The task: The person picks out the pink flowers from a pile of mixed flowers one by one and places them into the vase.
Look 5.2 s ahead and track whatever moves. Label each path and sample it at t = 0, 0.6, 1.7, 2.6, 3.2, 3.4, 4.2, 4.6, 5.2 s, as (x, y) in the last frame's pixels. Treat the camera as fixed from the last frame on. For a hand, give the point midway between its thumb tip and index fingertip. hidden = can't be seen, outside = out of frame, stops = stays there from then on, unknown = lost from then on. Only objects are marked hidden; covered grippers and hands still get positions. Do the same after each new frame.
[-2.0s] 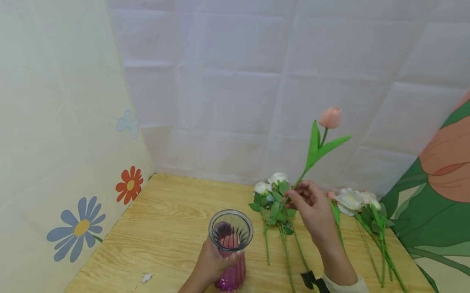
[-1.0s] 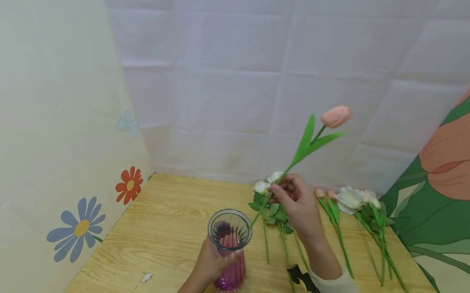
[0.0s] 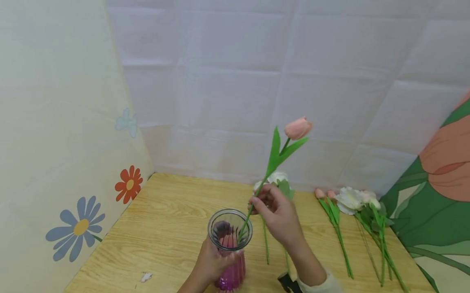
pink tulip: (269, 170) (255, 178) (229, 185) (225, 224) stops
right hand: (262, 199) (252, 208) (244, 219) (248, 224) (251, 222) (256, 219) (274, 216) (284, 217) (303, 223)

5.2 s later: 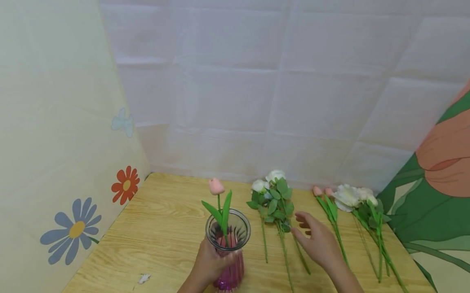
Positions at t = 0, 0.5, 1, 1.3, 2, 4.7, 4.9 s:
right hand: (302, 221) (315, 230) (328, 234) (338, 237) (350, 242) unknown

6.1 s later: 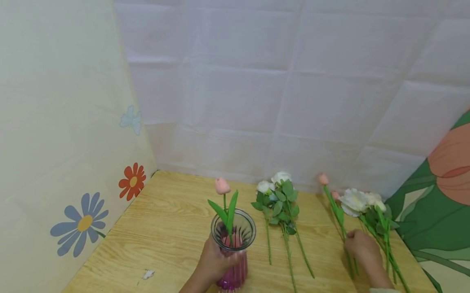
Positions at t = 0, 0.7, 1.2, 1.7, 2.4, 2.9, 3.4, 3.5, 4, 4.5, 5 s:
pink tulip: (339, 218) (339, 214) (341, 209) (337, 203) (334, 199) (333, 196) (332, 191) (331, 191) (328, 187) (325, 181) (324, 177)
right hand: (359, 241) (357, 235) (354, 232) (348, 229) (342, 225) (337, 224) (331, 221) (331, 221) (325, 217) (320, 214) (316, 211)

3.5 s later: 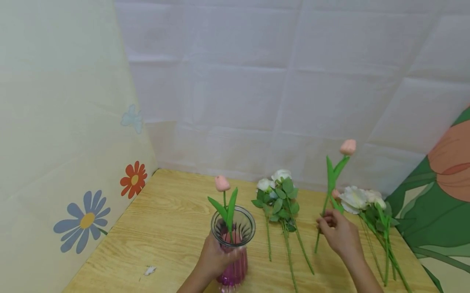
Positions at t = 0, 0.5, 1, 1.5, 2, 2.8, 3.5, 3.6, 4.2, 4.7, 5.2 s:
pink tulip: (330, 188) (328, 184) (325, 178) (323, 174) (322, 170) (321, 161) (309, 152) (307, 151) (294, 147) (284, 149) (273, 156)
right hand: (330, 218) (325, 215) (319, 211) (315, 209) (311, 206) (305, 200) (292, 193) (290, 193) (278, 190) (269, 193) (262, 197)

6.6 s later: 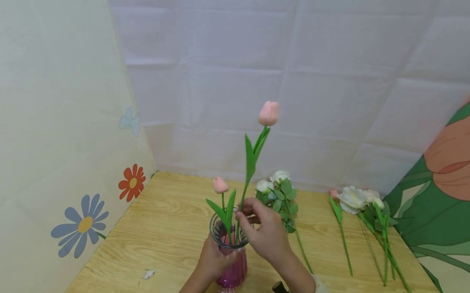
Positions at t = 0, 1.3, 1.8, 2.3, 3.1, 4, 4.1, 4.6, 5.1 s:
pink tulip: (250, 173) (221, 227) stops
right hand: (247, 212) (245, 220) (247, 219) (253, 216) (272, 214) (295, 217) (299, 218) (315, 223) (327, 227)

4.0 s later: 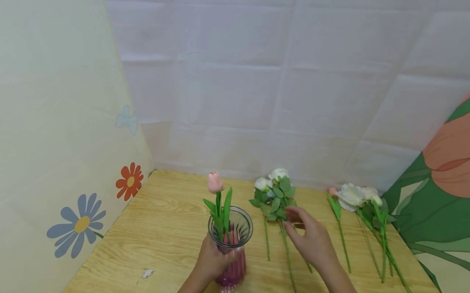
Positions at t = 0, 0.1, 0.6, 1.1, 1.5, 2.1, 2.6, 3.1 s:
right hand: (294, 216) (298, 216) (314, 221) (326, 225) (334, 226) (340, 227) (343, 228) (348, 228)

